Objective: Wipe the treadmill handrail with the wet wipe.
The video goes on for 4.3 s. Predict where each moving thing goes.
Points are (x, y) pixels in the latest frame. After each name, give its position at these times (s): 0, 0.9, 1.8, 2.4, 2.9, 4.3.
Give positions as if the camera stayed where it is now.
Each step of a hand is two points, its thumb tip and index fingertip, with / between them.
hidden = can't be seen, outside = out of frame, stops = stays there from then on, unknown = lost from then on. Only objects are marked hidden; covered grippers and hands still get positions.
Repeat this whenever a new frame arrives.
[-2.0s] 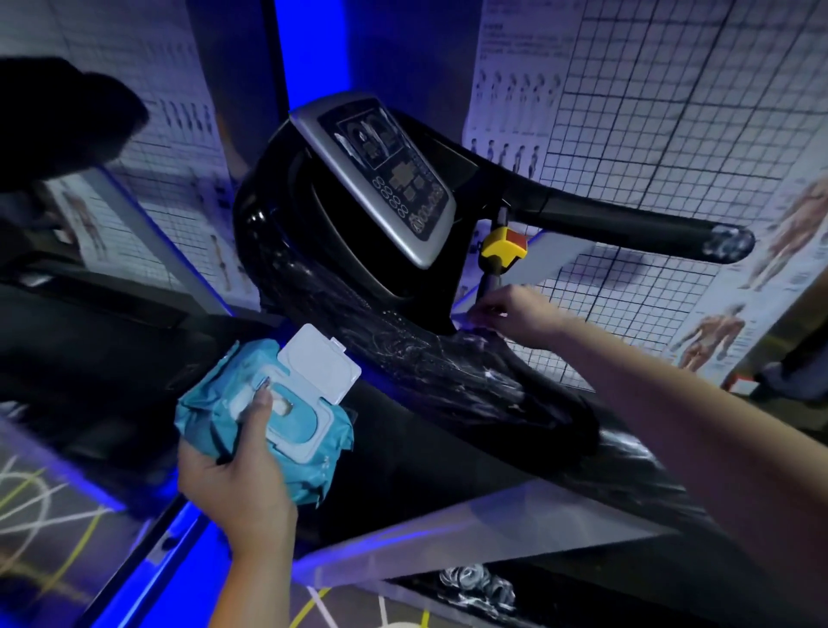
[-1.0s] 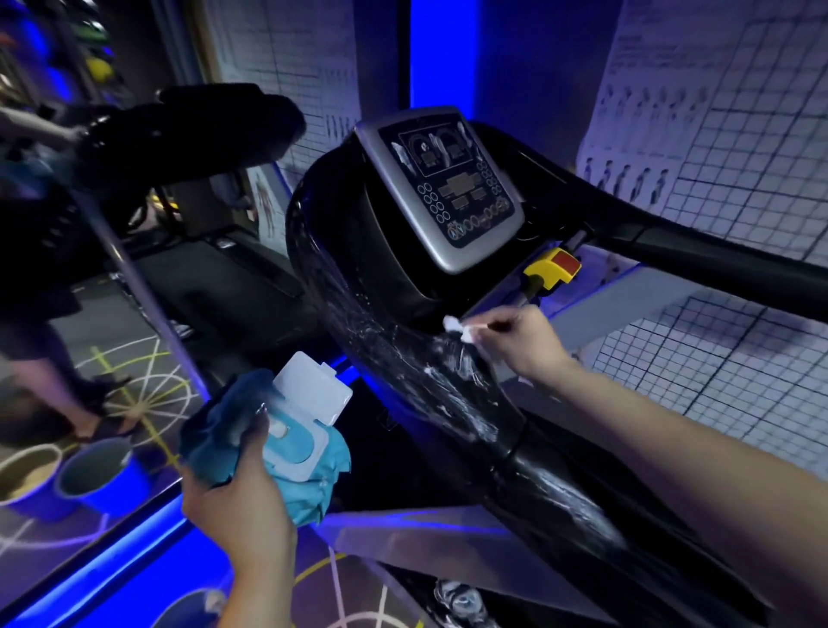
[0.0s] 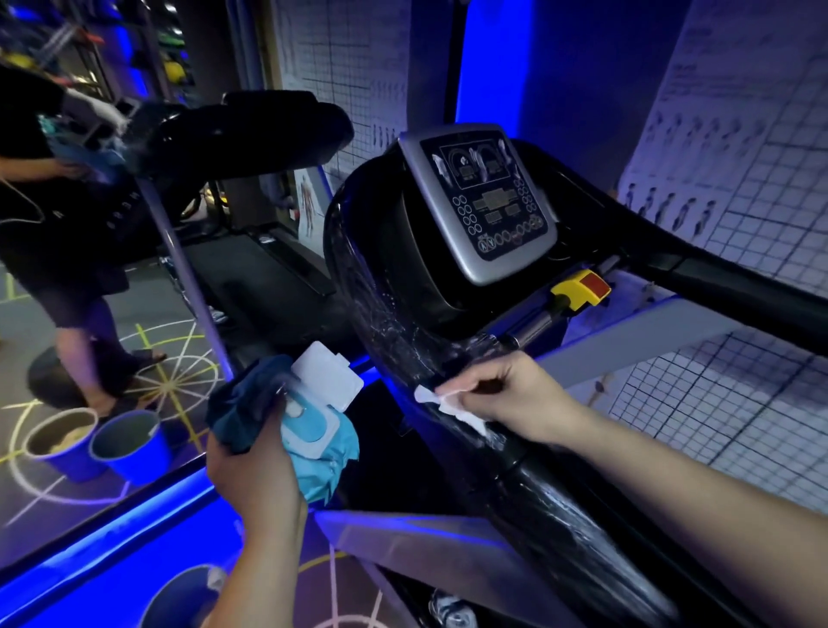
teal wet wipe pack: (290, 427) (233, 360) (263, 381) (303, 403) (310, 417) (299, 586)
white wet wipe: (450, 407) (335, 288) (428, 400) (483, 442) (506, 449) outside
left hand: (277, 396)/(248, 395) (229, 331)/(215, 328) (265, 352)/(263, 340) (310, 382)/(308, 365) (317, 398)/(316, 373) (300, 553)/(285, 531)
right hand: (455, 401)/(442, 392) (371, 298)/(364, 299) (432, 429)/(435, 407) (477, 454)/(504, 450) (503, 491)/(515, 448) outside

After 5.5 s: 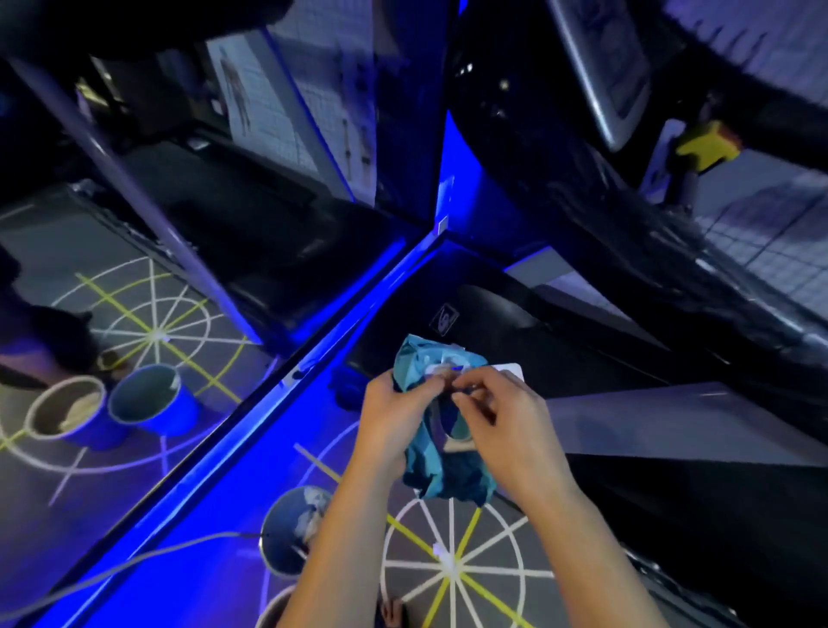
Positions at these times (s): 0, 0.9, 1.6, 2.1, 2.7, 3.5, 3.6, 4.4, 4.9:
teal wet wipe pack: (440, 421) (476, 376) (449, 367) (445, 358) (492, 368) (370, 344) (368, 339) (377, 316) (379, 320)
white wet wipe: hidden (502, 358) (461, 356) (469, 339) (544, 329) (515, 203) (489, 164) (499, 137) (469, 77)
left hand: (442, 379)/(447, 372) (479, 315)/(471, 319) (452, 313)/(450, 311) (439, 296)/(430, 300) (476, 313)/(469, 316) (346, 303)/(344, 312) (343, 292)/(342, 303) (354, 267)/(355, 279) (362, 281)/(354, 291)
right hand: (459, 397)/(453, 386) (524, 367)/(507, 373) (468, 361)/(468, 356) (506, 342)/(500, 352) (655, 312)/(650, 318) (558, 150)/(565, 168) (539, 109)/(549, 128) (519, 125)/(482, 85) (466, 59)/outside

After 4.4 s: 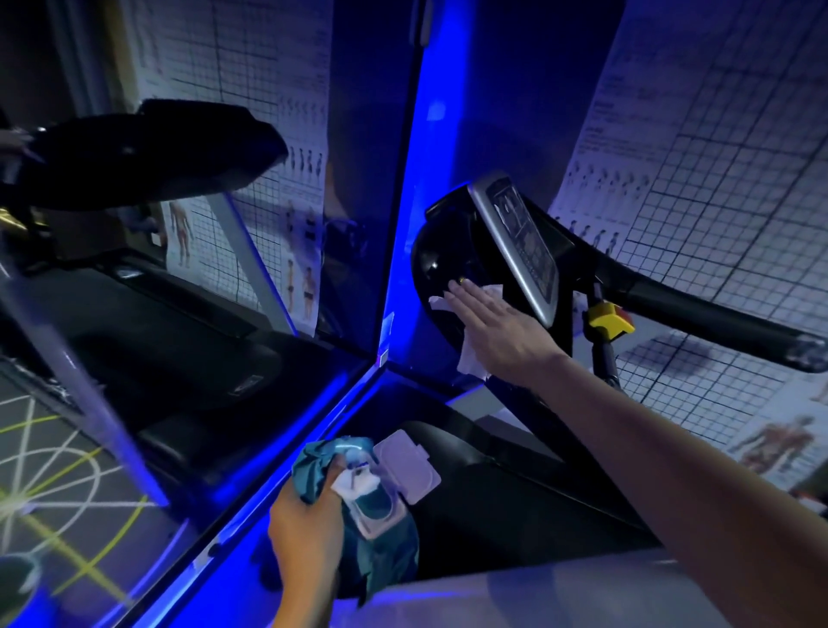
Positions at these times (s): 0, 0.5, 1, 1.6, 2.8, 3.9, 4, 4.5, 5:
teal wet wipe pack: (362, 511) (362, 513) (363, 513) (371, 548) (372, 550) (371, 558) (379, 561) (415, 536) (420, 528)
white wet wipe: (471, 331) (440, 281) (474, 314) (496, 318) (530, 400) (540, 432) (538, 431) (554, 372) (570, 425)
left hand: (339, 456)/(337, 466) (344, 468)/(334, 479) (353, 468)/(333, 475) (359, 492)/(351, 504) (354, 485)/(350, 497) (354, 491)/(344, 499) (362, 490)/(347, 494) (399, 477)/(385, 481) (401, 469)/(384, 474)
right hand: (487, 324)/(454, 291) (438, 269)/(463, 227) (466, 321)/(510, 284) (481, 354)/(524, 311) (569, 399)/(529, 387) (564, 435)/(553, 443) (558, 440)/(544, 448) (577, 355)/(561, 330) (614, 448)/(599, 397)

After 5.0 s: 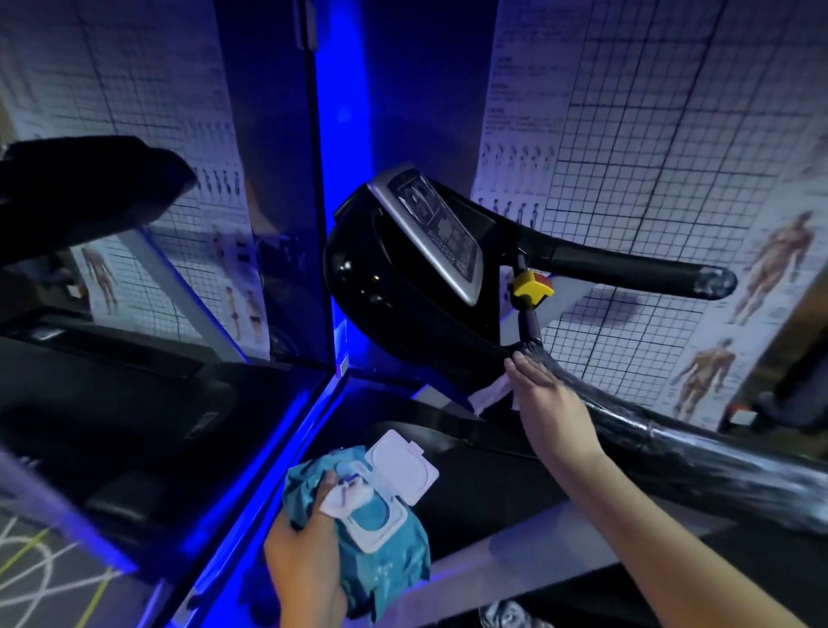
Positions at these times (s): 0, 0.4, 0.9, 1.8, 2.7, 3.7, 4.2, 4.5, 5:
teal wet wipe pack: (362, 523) (389, 502) (398, 514) (366, 534) (363, 555) (368, 531) (385, 529) (390, 525) (413, 487)
white wet wipe: (493, 392) (482, 351) (507, 389) (412, 383) (482, 396) (488, 363) (541, 394) (574, 372) (602, 412)
left hand: (333, 471)/(321, 481) (362, 455)/(354, 463) (371, 471)/(359, 476) (341, 486)/(336, 495) (342, 501)/(328, 498) (349, 486)/(337, 485) (366, 484)/(355, 483) (376, 479)/(367, 478) (392, 449)/(374, 443)
right hand: (534, 404)/(513, 360) (506, 330)/(486, 326) (524, 367)/(515, 352) (433, 388)/(428, 376) (498, 416)/(494, 398) (486, 368)/(482, 353) (561, 406)/(556, 394) (593, 373)/(587, 370) (621, 425)/(603, 431)

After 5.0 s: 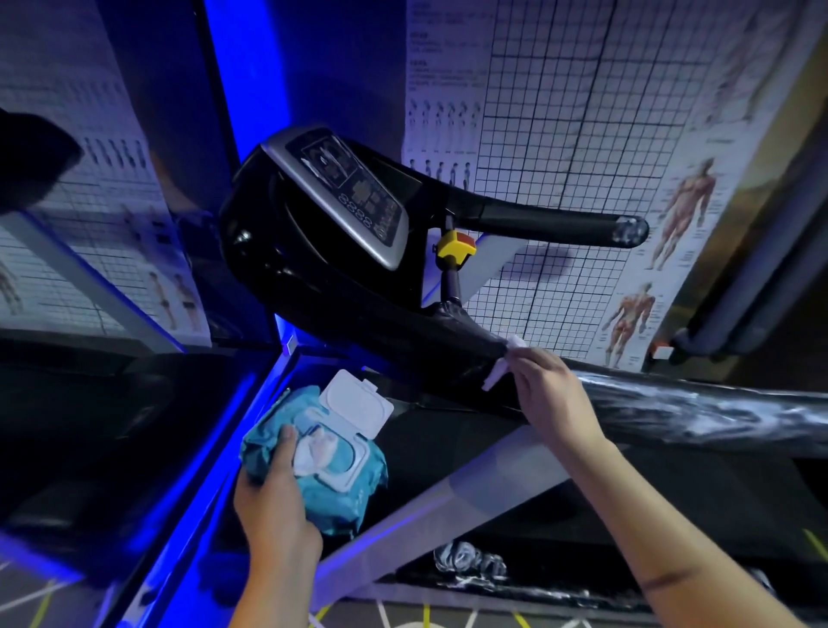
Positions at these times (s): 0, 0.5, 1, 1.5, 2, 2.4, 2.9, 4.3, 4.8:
teal wet wipe pack: (318, 456) (327, 464) (352, 480) (369, 491) (387, 485) (391, 475) (391, 471) (392, 400) (403, 427)
white wet wipe: (502, 361) (444, 372) (491, 369) (544, 393) (542, 361) (486, 350) (487, 342) (469, 308) (460, 304)
left hand: (291, 422)/(277, 418) (300, 431)/(289, 432) (323, 448)/(309, 448) (342, 458)/(325, 458) (362, 454)/(341, 454) (369, 445)/(348, 445) (363, 439)/(339, 443) (357, 368)/(344, 375) unknown
right hand: (519, 371)/(503, 379) (453, 382)/(447, 385) (492, 378)/(488, 368) (542, 402)/(540, 403) (540, 375)/(533, 376) (489, 363)/(478, 345) (503, 350)/(486, 357) (469, 305)/(461, 306) (463, 299)/(448, 300)

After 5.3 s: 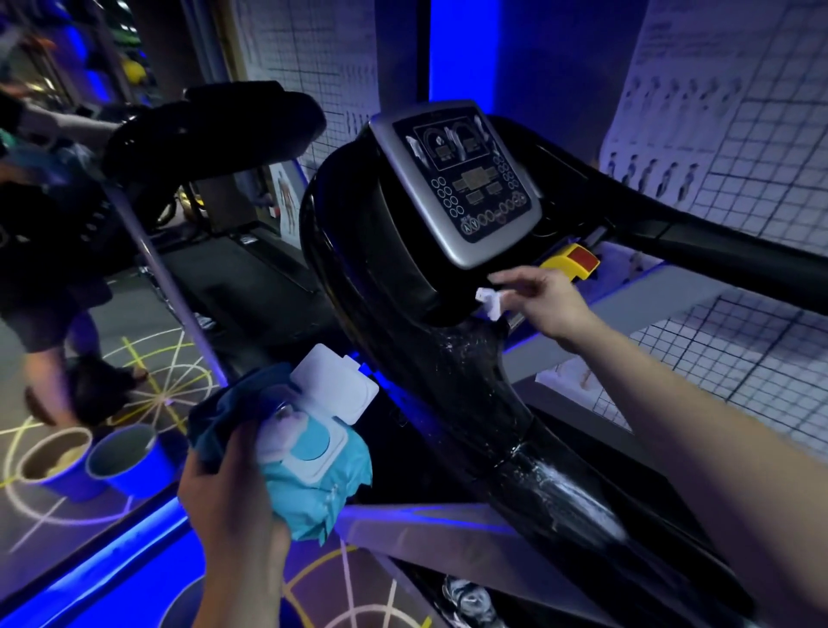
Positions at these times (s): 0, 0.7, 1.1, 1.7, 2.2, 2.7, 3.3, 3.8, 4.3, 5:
teal wet wipe pack: (290, 445) (293, 461) (300, 469) (300, 489) (235, 482) (160, 470) (137, 522) (106, 532) (106, 576) (84, 606)
white wet wipe: (489, 303) (458, 314) (445, 380) (413, 368) (387, 477) (330, 539) outside stops
white wet wipe: hidden hidden hidden hidden hidden hidden (153, 500) (74, 508) (36, 541) (85, 501)
left hand: (250, 409)/(239, 404) (252, 431)/(255, 425) (259, 435)/(253, 430) (256, 451)/(253, 448) (203, 438)/(200, 436) (145, 417)/(148, 419) (150, 462)/(154, 462) (129, 474)/(139, 464) (131, 491)/(137, 481) (123, 505)/(111, 483)
right hand: (502, 304)/(491, 287) (469, 306)/(459, 311) (455, 369)/(439, 369) (430, 367)/(405, 375) (405, 461)/(383, 466) (349, 527)/(328, 558) (229, 552)/(241, 544) (76, 519)/(75, 524) (74, 542)/(48, 548) (119, 466)/(119, 471)

